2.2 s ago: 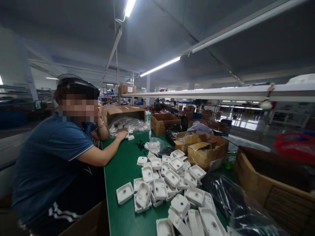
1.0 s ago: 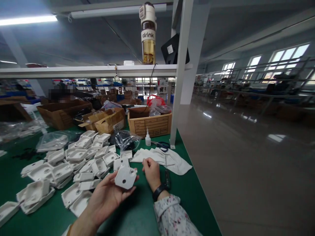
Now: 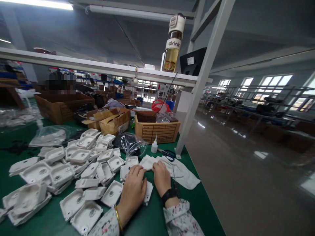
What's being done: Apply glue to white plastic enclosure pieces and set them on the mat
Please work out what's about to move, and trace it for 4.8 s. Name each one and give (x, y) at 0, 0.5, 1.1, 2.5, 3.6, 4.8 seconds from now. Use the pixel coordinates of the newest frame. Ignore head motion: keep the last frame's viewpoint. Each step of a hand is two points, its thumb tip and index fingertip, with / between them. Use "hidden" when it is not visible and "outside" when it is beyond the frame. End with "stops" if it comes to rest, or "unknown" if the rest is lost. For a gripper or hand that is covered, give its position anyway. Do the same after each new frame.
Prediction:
white square plastic enclosure piece: (147, 192) (147, 192) (147, 192) (147, 192) (147, 192) (148, 176)
white cloth: (152, 163) (164, 167) (153, 183) (154, 172) (156, 175) (156, 175)
small glue bottle with nozzle: (155, 146) (155, 146) (155, 146) (154, 146) (176, 179) (184, 181)
left hand: (143, 179)/(147, 173) (144, 181)/(147, 182) (144, 177)/(138, 169) (160, 197)/(153, 170) outside/(158, 198) (150, 189)/(147, 168)
right hand: (156, 169)/(152, 171) (170, 163)/(171, 164) (138, 162)/(136, 164) (150, 146)/(155, 142) (177, 178)/(175, 174) (180, 171)/(183, 171)

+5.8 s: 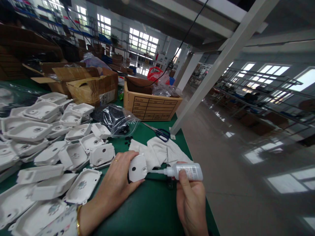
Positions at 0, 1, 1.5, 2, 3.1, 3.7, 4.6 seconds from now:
white square plastic enclosure piece: (138, 168) (141, 174) stops
small glue bottle with nozzle: (184, 172) (187, 181) (186, 181) (187, 182) (187, 183) (188, 184) (187, 186)
left hand: (139, 177)/(139, 156) (141, 182)/(144, 162) (140, 182)/(144, 162) (140, 184)/(144, 162) (140, 183)/(145, 163) stops
right hand: (181, 168)/(180, 164) (179, 182)/(183, 172) (181, 182)/(184, 173) (180, 182)/(183, 173) (181, 182)/(184, 174) (180, 183)/(183, 175) (180, 183)/(181, 177)

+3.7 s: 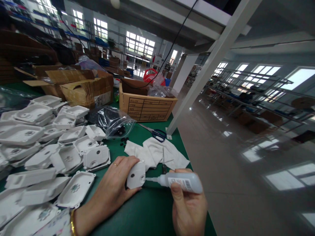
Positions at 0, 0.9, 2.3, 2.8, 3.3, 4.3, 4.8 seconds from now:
small glue bottle with nozzle: (180, 182) (179, 183) (177, 188) (177, 189) (164, 207) (184, 189) (170, 205)
left hand: (135, 183)/(139, 163) (135, 182)/(140, 162) (134, 183)/(139, 162) (135, 183)/(139, 161) (136, 183)/(135, 159) (136, 181)/(133, 158) (136, 180)/(133, 158)
right hand: (173, 181)/(176, 174) (172, 181)/(174, 175) (166, 187)/(171, 178) (166, 188)/(171, 179) (149, 205)/(160, 190) (177, 190)/(180, 179) (160, 207)/(172, 192)

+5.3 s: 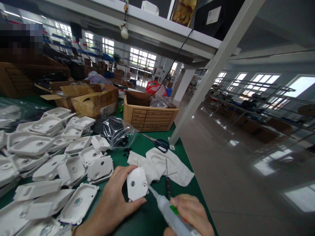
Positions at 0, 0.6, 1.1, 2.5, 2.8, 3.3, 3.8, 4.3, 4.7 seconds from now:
white square plastic enclosure piece: (137, 184) (137, 185) (138, 186) (140, 188) (140, 188) (140, 191) (145, 214) stops
white square plastic enclosure piece: (79, 204) (79, 204) (79, 204) (79, 204) (79, 204) (79, 204) (82, 203) (142, 189) (139, 188)
small glue bottle with nozzle: (182, 216) (189, 210) (190, 207) (195, 211) (195, 208) (203, 193) (200, 185) (189, 185) (186, 185)
left hand: (138, 194)/(136, 169) (141, 197)/(137, 170) (142, 197)/(138, 170) (142, 201)/(139, 171) (143, 201)/(140, 172) (145, 206)/(144, 176) (71, 226)/(82, 216) (135, 183)/(144, 176) (133, 174)/(147, 176)

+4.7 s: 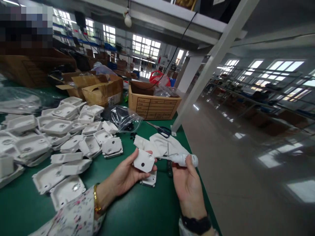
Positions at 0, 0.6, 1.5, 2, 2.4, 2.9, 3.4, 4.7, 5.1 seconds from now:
small glue bottle with nozzle: (184, 160) (184, 160) (187, 161) (188, 164) (188, 165) (188, 169) (188, 172) (182, 182) (171, 191)
right hand: (189, 153)/(186, 150) (189, 153)/(186, 150) (188, 155)/(188, 154) (187, 159)/(188, 157) (183, 162)/(187, 159) (179, 167)/(186, 162) (177, 169)/(183, 164) (167, 179)/(176, 171) (157, 183)/(166, 175)

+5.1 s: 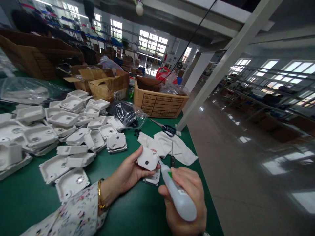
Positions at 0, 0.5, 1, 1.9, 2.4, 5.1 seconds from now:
white square plastic enclosure piece: (148, 159) (145, 159) (146, 159) (143, 156) (141, 177) hidden
small glue bottle with nozzle: (178, 194) (173, 199) (189, 180) (199, 163) (200, 162) hidden
left hand: (143, 148)/(155, 152) (141, 145)/(155, 154) (142, 146)/(157, 157) (141, 144)/(149, 147) (150, 165)/(150, 165) unknown
right hand: (163, 184)/(173, 177) (158, 185)/(169, 180) (179, 178)/(188, 171) (199, 159)/(198, 157) (208, 157)/(202, 157) unknown

